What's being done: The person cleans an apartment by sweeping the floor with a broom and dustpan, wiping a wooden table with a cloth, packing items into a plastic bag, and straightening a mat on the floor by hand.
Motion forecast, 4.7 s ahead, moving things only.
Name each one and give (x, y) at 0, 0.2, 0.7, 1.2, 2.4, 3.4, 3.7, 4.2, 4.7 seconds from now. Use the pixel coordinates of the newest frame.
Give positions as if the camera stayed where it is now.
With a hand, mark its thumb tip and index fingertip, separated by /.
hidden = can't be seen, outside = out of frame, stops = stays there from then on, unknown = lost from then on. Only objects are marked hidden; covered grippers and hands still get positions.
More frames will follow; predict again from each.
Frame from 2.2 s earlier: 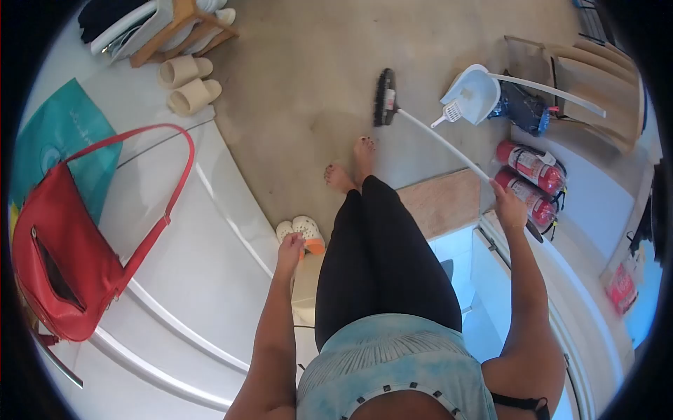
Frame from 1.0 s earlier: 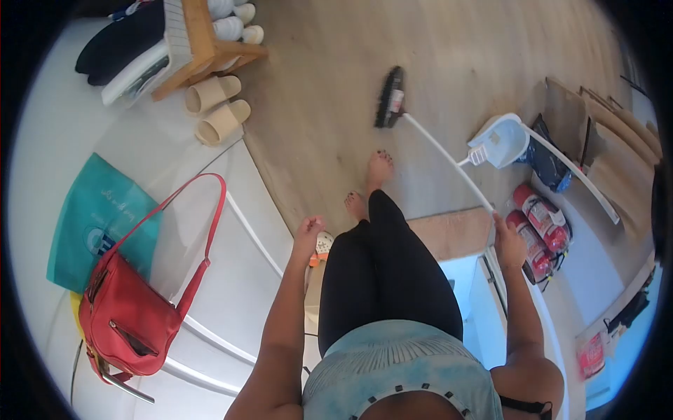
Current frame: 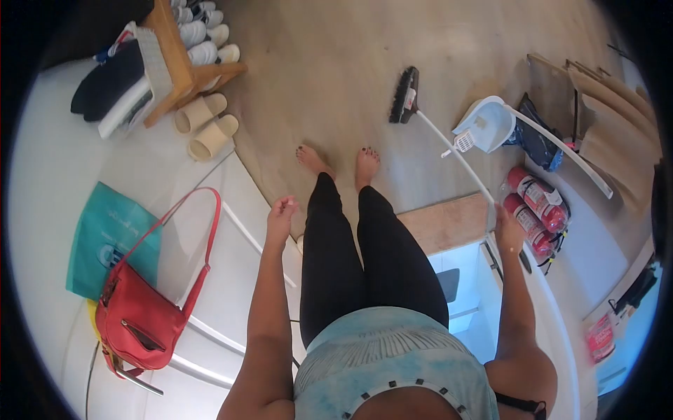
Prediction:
broom with white handle and black head: (460, 157) (443, 146) (300, 22) outside (399, 97) (453, 32) (459, 130) (495, 32) (472, 107)
left hand: (291, 199)/(293, 195) (284, 173)/(285, 170) (255, 130)/(259, 130) (230, 102)/(237, 104) (253, 78)/(258, 80) (333, 30)/(333, 35) (387, 13)/(386, 18) (562, 12)/(558, 13) (601, 110)/(600, 107)
right hand: (500, 214)/(498, 203) (489, 215)/(487, 204) (345, 17)/(338, 16) (386, 13)/(378, 5) (429, 184)/(429, 167) (479, 88)/(477, 78) (463, 204)/(464, 196) (496, 61)/(495, 53) (441, 145)/(446, 143)

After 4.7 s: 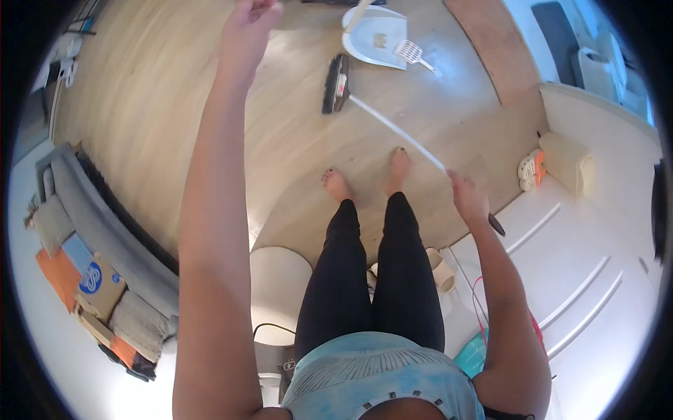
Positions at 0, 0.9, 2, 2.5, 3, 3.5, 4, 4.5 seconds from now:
broom with white handle and black head: (403, 134) (496, 48) (478, 86) (465, 92) (459, 93) (464, 44) (442, 66) (442, 107)
white long-handled dustpan: (374, 36) (368, 41) (335, 67) (335, 67) (335, 67) (335, 67) (333, 69) (333, 75)
white slotted litter scoop: (411, 54) (411, 54) (406, 55) (403, 54) (360, 77) (296, 139) (244, 126) hidden
left hand: (280, 6)/outside outside (435, 67)/(436, 64) (435, 71)/(437, 68) (412, 70)/(408, 67) (317, 83)/(296, 71) (309, 54)/(303, 60) (293, 81)/(290, 83)
right hand: (456, 182)/(451, 169) (511, 86)/(510, 75) (494, 130)/(496, 115) (479, 135)/(480, 123) (483, 163)/(487, 144) (478, 89)/(482, 78) (460, 124)/(463, 110) (458, 180)/(462, 162)

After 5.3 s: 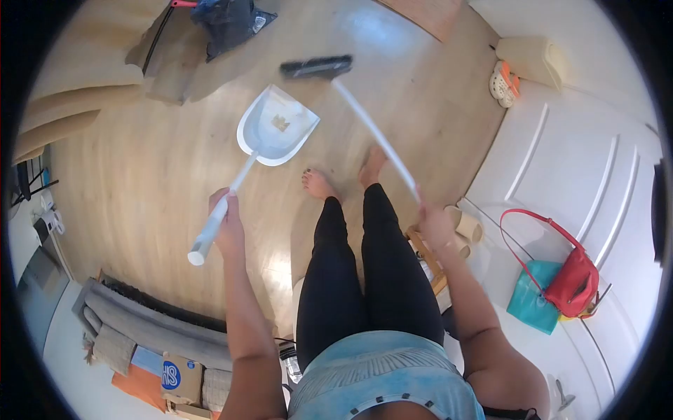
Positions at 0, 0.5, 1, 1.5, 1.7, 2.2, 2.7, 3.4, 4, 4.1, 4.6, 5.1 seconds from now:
broom with white handle and black head: (376, 133) (404, 146) (449, 154) (334, 209) (326, 194) (314, 156) (315, 109) (403, 190) (271, 242) (281, 238) (270, 202) (350, 226)
white long-handled dustpan: (276, 127) (274, 131) (273, 138) (272, 136) (271, 137) (264, 143) (257, 145) (251, 153) (246, 155) (248, 154) (238, 170) (227, 179)
white slotted litter scoop: hidden (241, 247) (231, 260) (226, 264) (222, 264) (238, 265) (234, 270) (214, 271) (209, 281) (210, 280) (216, 290) (188, 303)
left hand: (232, 191)/(230, 188) (231, 192)/(232, 191) (223, 197)/(220, 194) (227, 197)/(225, 194) (224, 203)/(223, 199) (215, 209)/(215, 207) (201, 219)/(202, 218) (191, 223)/(191, 220) (195, 229)/(195, 227) (192, 231)/(191, 228) (187, 249)/(187, 246) (164, 267)/(164, 264)
right hand: (423, 209)/(423, 185) (416, 200)/(420, 185) (455, 196)/(459, 182) (346, 260)/(354, 245) (346, 253)/(351, 236) (331, 201)/(339, 186) (335, 148)/(339, 132) (396, 229)/(400, 221) (290, 286)/(295, 272) (301, 286)/(307, 271) (291, 236)/(297, 225) (357, 264)/(361, 259)

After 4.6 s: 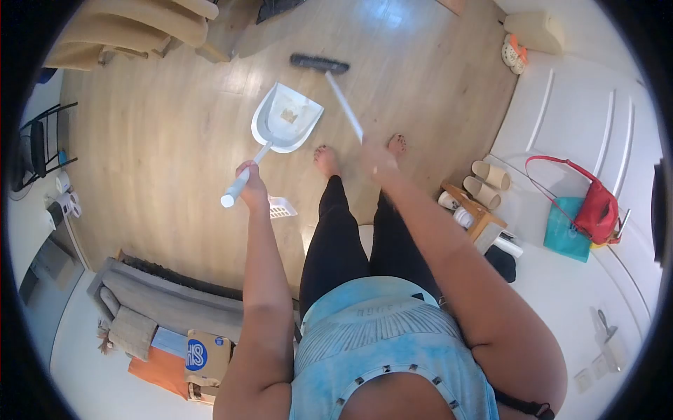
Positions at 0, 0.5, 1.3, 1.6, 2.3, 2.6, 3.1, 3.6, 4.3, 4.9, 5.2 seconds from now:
broom with white handle and black head: (348, 110) (418, 136) (365, 83) (326, 111) (313, 55) (269, 31) (316, 47) (288, 83) (226, 5) outside outside
white long-handled dustpan: (285, 120) (275, 128) (261, 130) (258, 125) (247, 106) (251, 102) (251, 101) (243, 107) (244, 102) stops
white slotted litter scoop: (280, 208) (246, 225) (244, 219) (246, 208) (235, 164) (239, 164) (239, 163) (216, 174) (196, 169) (189, 192) (209, 163)
left hand: (254, 162)/(252, 161) (223, 182)/(223, 181) (214, 187)/(213, 185) (210, 177)/(209, 175) (195, 140)/(195, 141) (201, 138)/(201, 139) (200, 139)/(200, 139) (187, 145)/(187, 144) (184, 132)/(177, 126) (191, 147)/(177, 149) (234, 117)/(232, 113)
right hand: (368, 139)/(371, 133) (425, 169)/(425, 169) (373, 111)/(376, 103) (350, 136)/(353, 131) (326, 57)/(328, 52) (272, 30)/(275, 26) (341, 38)/(336, 33) (298, 76)/(301, 78) outside outside (250, 77)/(257, 70)

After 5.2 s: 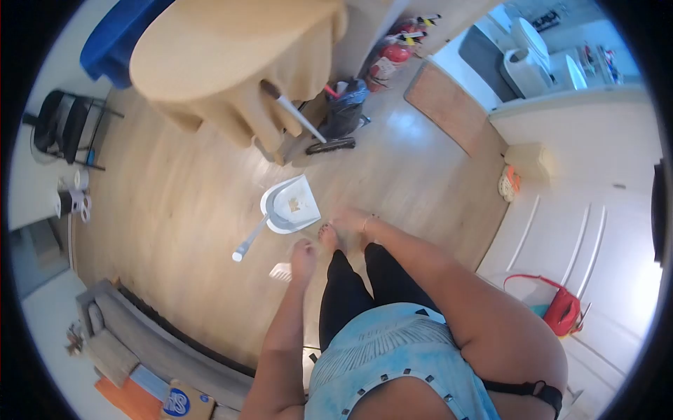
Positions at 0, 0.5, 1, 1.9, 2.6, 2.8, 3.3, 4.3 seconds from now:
white slotted litter scoop: (283, 271) (465, 136) (539, 98) (542, 47) (547, 45) (544, 55) (533, 60) (536, 55)
left hand: (311, 243)/(309, 239) (484, 183)/(487, 175) (523, 102)/(520, 101) (534, 34)/(534, 37) (505, 19)/(505, 21) (505, 21)/(505, 22) (513, 27)/(513, 29) (512, 25)/(511, 27)
right hand: (331, 219)/(332, 211) (469, 153)/(461, 158) (541, 113)/(537, 114) (550, 60)/(549, 56) (547, 50)/(548, 51) (542, 57)/(545, 59) (533, 63)/(535, 63) (533, 57)/(535, 58)

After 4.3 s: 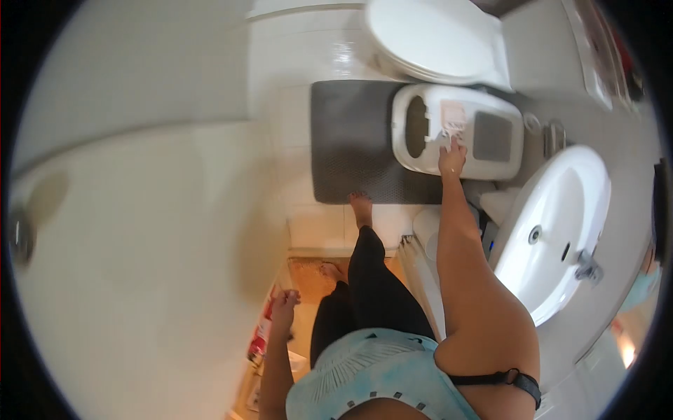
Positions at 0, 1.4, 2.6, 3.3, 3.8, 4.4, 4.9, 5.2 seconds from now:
broom with white handle and black head: (260, 372) (260, 372) (260, 372) (262, 372) (268, 377) (269, 381) (296, 372) (276, 379)
white long-handled dustpan: (289, 363) (289, 363) (289, 363) (289, 364) (291, 355) (306, 364) stops
left hand: (293, 290)/(297, 293) (344, 397)/(348, 393) (331, 417)/(334, 414) (270, 419)/(268, 418) (279, 413)/(281, 412) outside (303, 419)/(305, 419) (304, 418)/(306, 418)
right hand: (442, 145)/(452, 135) (269, 359)/(267, 353) (280, 409)/(278, 407) (252, 396)/(250, 393) (262, 402)/(261, 400) (272, 405)/(270, 402) (292, 394)/(290, 391) (280, 404)/(280, 400)

